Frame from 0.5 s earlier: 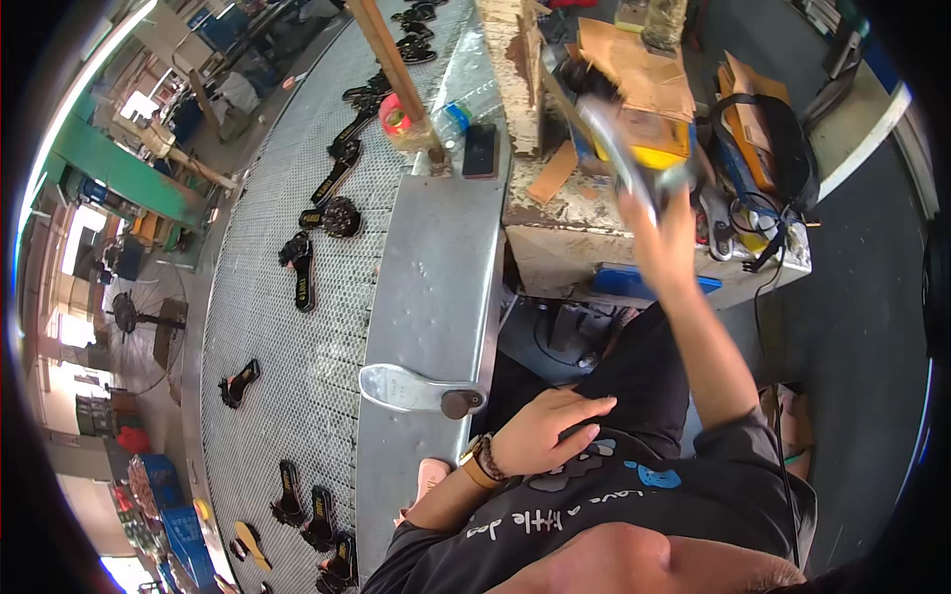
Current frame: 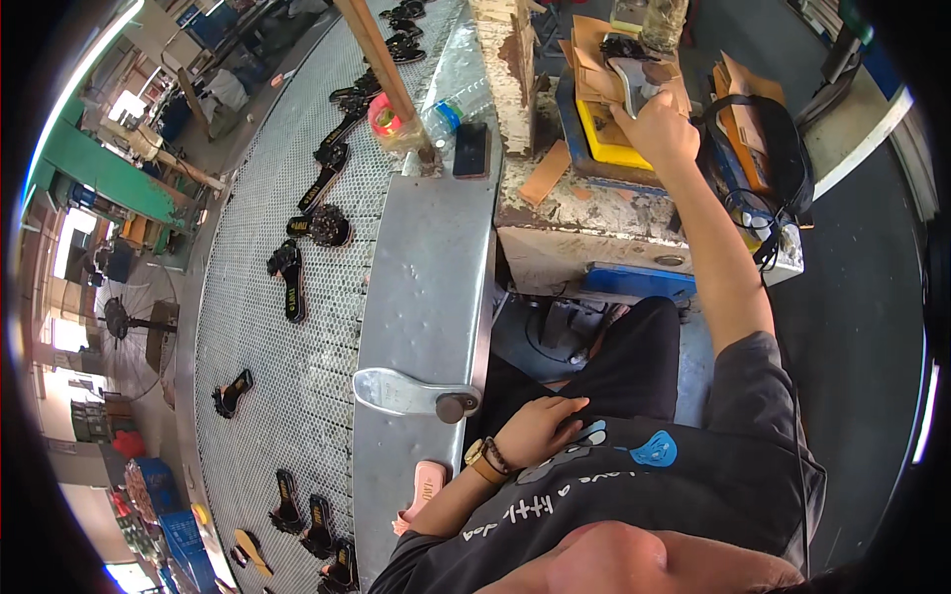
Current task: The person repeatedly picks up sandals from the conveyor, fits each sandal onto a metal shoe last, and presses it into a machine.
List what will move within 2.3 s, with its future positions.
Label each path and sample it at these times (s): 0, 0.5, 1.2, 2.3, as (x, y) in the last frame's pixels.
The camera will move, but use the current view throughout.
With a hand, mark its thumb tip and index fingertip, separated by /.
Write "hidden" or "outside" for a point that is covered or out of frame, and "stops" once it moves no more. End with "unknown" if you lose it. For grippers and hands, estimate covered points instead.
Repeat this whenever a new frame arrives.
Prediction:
black sandal with decorated strap: (290, 278) (290, 278) (289, 292) (305, 352)
left hand: (580, 426)/(589, 402) (350, 297)/(322, 273) (344, 325)/(303, 298) (329, 354)/(324, 348)
right hand: (617, 110)/(664, 109) (634, 88)/(668, 87) (645, 87)/(671, 82) (639, 104)/(668, 94)

